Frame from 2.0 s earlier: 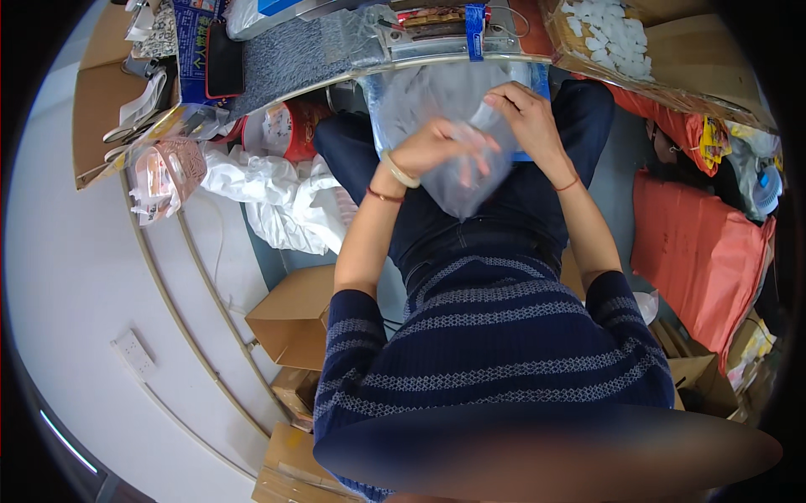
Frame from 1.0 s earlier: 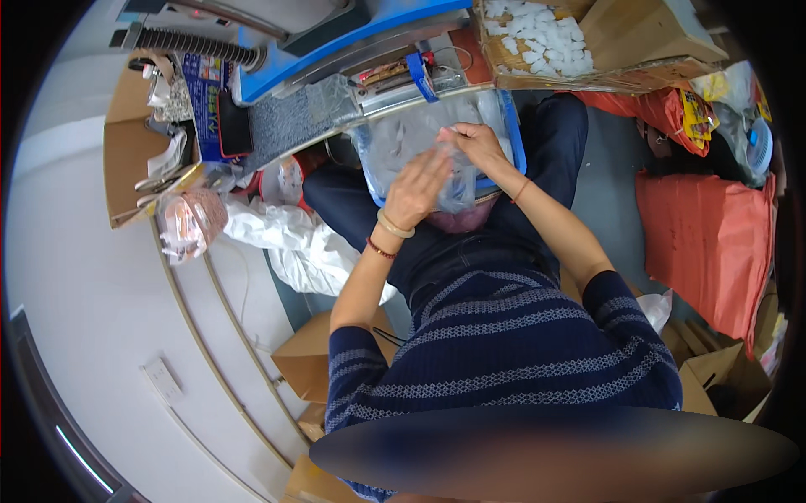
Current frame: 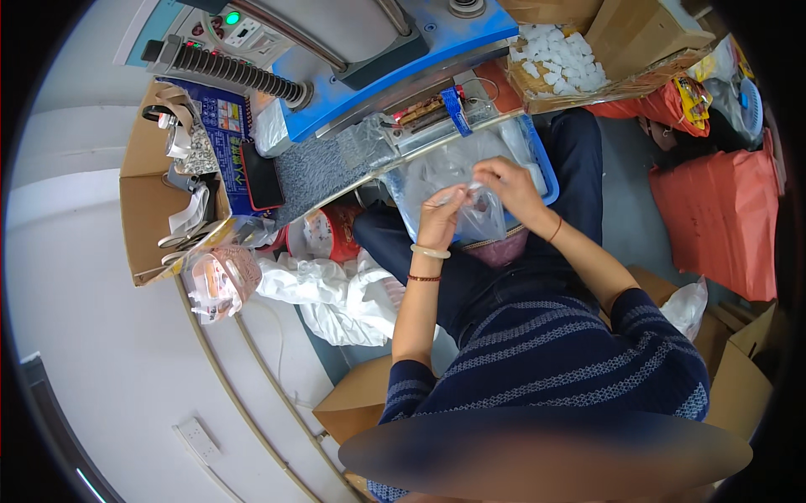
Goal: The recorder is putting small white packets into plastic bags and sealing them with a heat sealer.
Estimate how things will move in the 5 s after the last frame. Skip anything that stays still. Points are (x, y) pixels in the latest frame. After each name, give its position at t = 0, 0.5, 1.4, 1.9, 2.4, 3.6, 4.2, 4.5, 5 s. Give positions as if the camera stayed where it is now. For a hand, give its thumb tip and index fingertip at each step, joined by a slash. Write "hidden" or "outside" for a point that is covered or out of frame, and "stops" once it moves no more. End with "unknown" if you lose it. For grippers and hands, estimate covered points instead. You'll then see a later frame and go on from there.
clear plastic bag filled with pouches: (466, 191) (467, 185) (464, 199) (539, 226) (675, 379) (671, 330) (671, 330) (671, 330) hidden
empty clear plastic liner bag: hidden hidden hidden hidden (512, 181) (512, 181) (512, 181) (478, 170) (475, 175)
left hand: (469, 196)/(472, 195) (456, 191)/(459, 183) (459, 209)/(464, 198) (562, 326)/(579, 324) (497, 196)/(512, 187) (453, 247)/(463, 227) (454, 207)/(451, 202) (466, 202)/(463, 196) (447, 151)/(434, 142)
right hand: (479, 183)/(477, 177) (458, 173)/(457, 174) (502, 244)/(499, 245) (604, 259)/(597, 238) (715, 391)/(716, 396) (528, 365)/(532, 359) (575, 360)/(574, 355) (610, 363)/(609, 362) (471, 196)/(479, 195)

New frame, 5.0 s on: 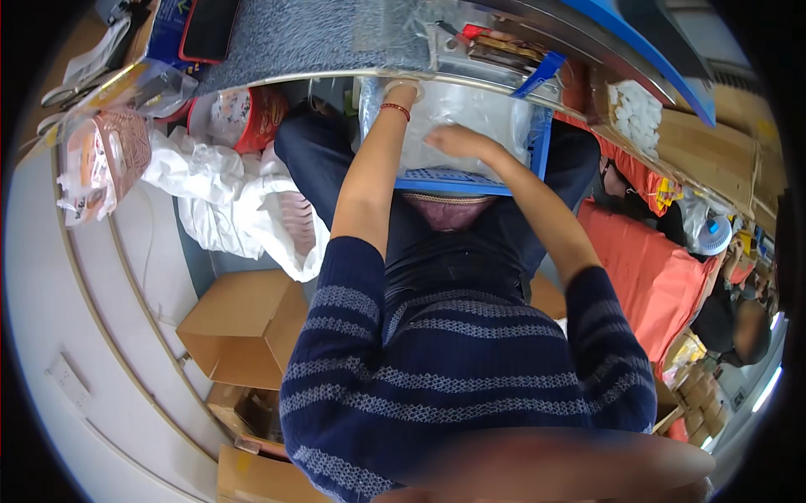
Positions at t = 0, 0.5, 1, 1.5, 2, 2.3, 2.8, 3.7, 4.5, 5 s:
empty clear plastic liner bag: (456, 126) (445, 130) (445, 126) (446, 133) (453, 132) (450, 134) (432, 135) (447, 129) (457, 142) (478, 149)
left hand: (420, 80)/(410, 64) (461, 112)/(466, 107) (432, 76)/(431, 60) (426, 93)/(427, 79) (451, 90)/(452, 80) (429, 63)/(427, 49) (400, 78)/(399, 67) (422, 85)/(417, 72) (420, 101)/(416, 95) (449, 140)/(455, 115)
right hand: (432, 141)/(438, 143) (502, 93)/(508, 79) (490, 122)/(494, 122) (487, 126)/(489, 123) (445, 74)/(441, 63) (493, 65)/(482, 53) (480, 83)/(476, 70) (446, 132)/(453, 137) (464, 111)/(475, 119) (483, 121)/(483, 127)

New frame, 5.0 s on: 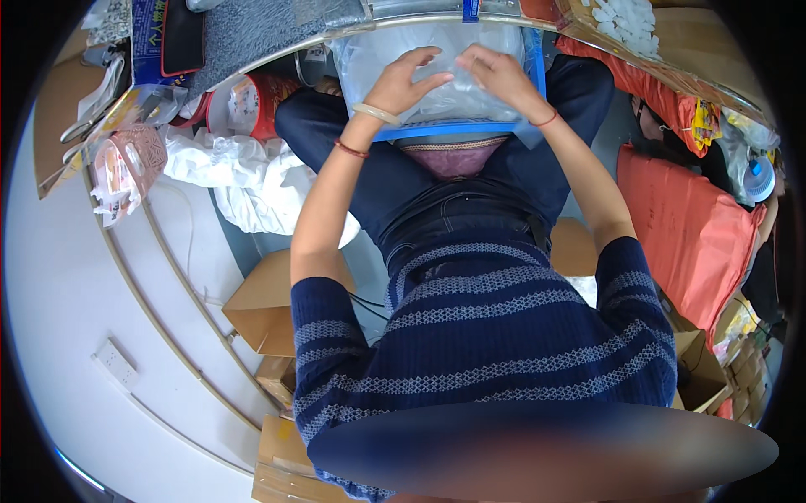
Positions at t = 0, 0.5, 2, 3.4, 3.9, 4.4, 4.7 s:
empty clear plastic liner bag: (443, 78) (452, 93) (452, 97) (453, 80) (447, 79) (441, 71) (458, 67)
left hand: (436, 84)/(439, 58) (443, 118)/(438, 103) (286, 147)/(289, 141) (327, 49)/(324, 42) (330, 37)/(322, 28) (336, 21)/(345, 18) (355, 24)/(354, 18)
right hand: (461, 57)/(467, 64) (491, 110)/(497, 104) (611, 108)/(607, 101) (556, 20)/(556, 20) (565, 29)/(564, 25) (490, 61)/(490, 54) (447, 43)/(452, 46)

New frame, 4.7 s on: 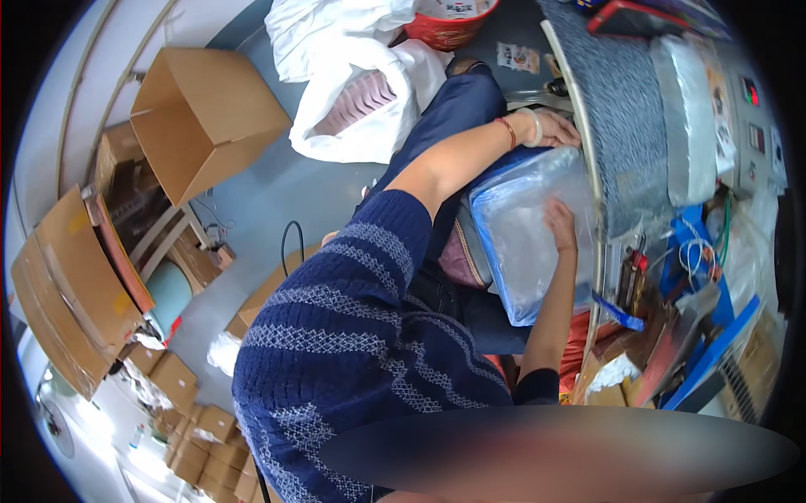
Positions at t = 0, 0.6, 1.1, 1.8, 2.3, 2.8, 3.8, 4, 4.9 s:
empty clear plastic liner bag: (535, 229) (558, 241) (563, 239) (558, 241) (562, 249) (548, 236) (593, 346) stops
stack of printed white and orange pouches: hidden hidden hidden hidden hidden hidden (500, 298) (525, 292) (535, 298)
left hand: (575, 143)/(580, 138) (435, 94)/(439, 91) (459, 83)/(459, 77) (416, 63)/(416, 60) (415, 82)/(415, 81) (401, 106)/(402, 105) (505, 264)/(506, 262) (525, 274)/(525, 272) (527, 325)/(546, 303)
right hand: (552, 206)/(548, 208) (551, 230)/(553, 231) (551, 242)/(555, 240) (540, 252)/(543, 256) (535, 260)/(538, 260) (527, 252)/(530, 251) (543, 345)/(543, 303) (535, 345)/(534, 303) (545, 313)/(552, 297)

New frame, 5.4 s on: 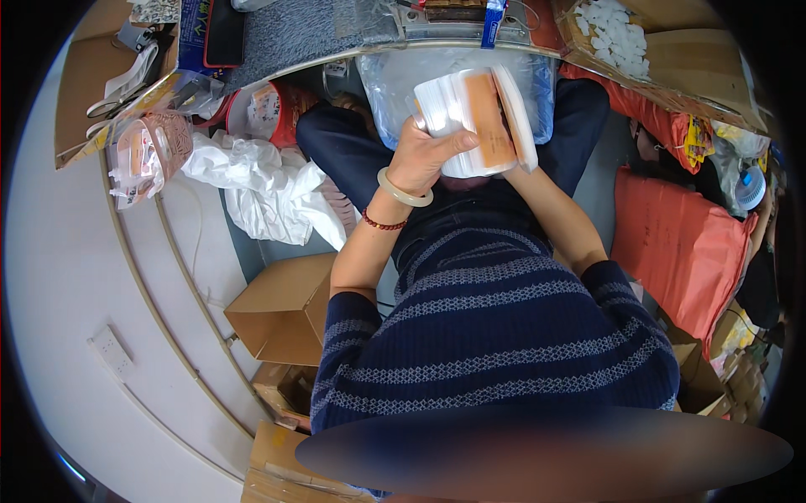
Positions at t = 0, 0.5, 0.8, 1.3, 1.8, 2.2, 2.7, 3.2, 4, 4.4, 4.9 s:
stack of printed white and orange pouches: (474, 121) (459, 121) (465, 121) (473, 121) (469, 117) (474, 123) (472, 123) (473, 123) (452, 110) (437, 122) (374, 124)
single creased printed pouch: hidden hidden hidden hidden hidden hidden hidden hidden hidden (459, 107) (502, 84)
left hand: (475, 139)/(473, 106) (475, 137)/(469, 105) (480, 136)/(478, 107) (490, 131)/(486, 104) (481, 125)/(479, 99) (482, 135)/(483, 110) (483, 135)/(484, 111) (484, 133)/(485, 110) (433, 120)/(440, 100) (415, 131)/(413, 113) (376, 133)/(367, 120)
right hand: (489, 96)/(448, 88) (487, 110)/(466, 93) (501, 114)/(479, 94) (484, 106)/(463, 94) (491, 106)/(470, 91) (517, 118)/(499, 100) (512, 120)/(491, 97) (511, 121)/(491, 100) (496, 108)/(483, 95) (485, 99)/(486, 86) (509, 103)/(514, 84)

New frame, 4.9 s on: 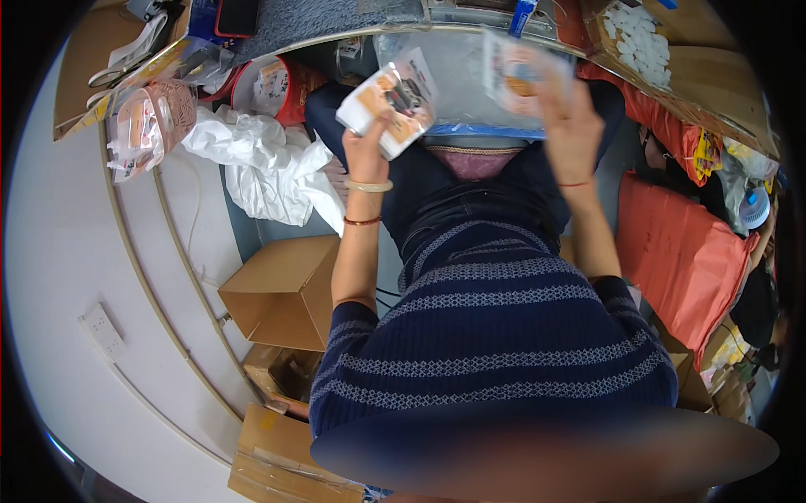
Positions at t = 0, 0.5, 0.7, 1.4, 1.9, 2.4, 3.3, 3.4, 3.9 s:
stack of printed white and orange pouches: (390, 104) (445, 87) (435, 96) (473, 152) (466, 152) (452, 160) (403, 127) (409, 112) (450, 145)
left hand: (391, 114)/(383, 100) (411, 133)/(415, 107) (403, 120)/(405, 104) (427, 154)/(449, 131) (416, 152)/(437, 134) (398, 153)/(423, 136) (375, 134)/(368, 111) (379, 124)/(359, 102) (427, 196)/(444, 194)
right hand: (532, 95)/(539, 76) (429, 141)/(425, 105) (419, 164)/(410, 127) (501, 125)/(475, 110) (487, 126)/(458, 124) (481, 121)/(442, 122) unknown

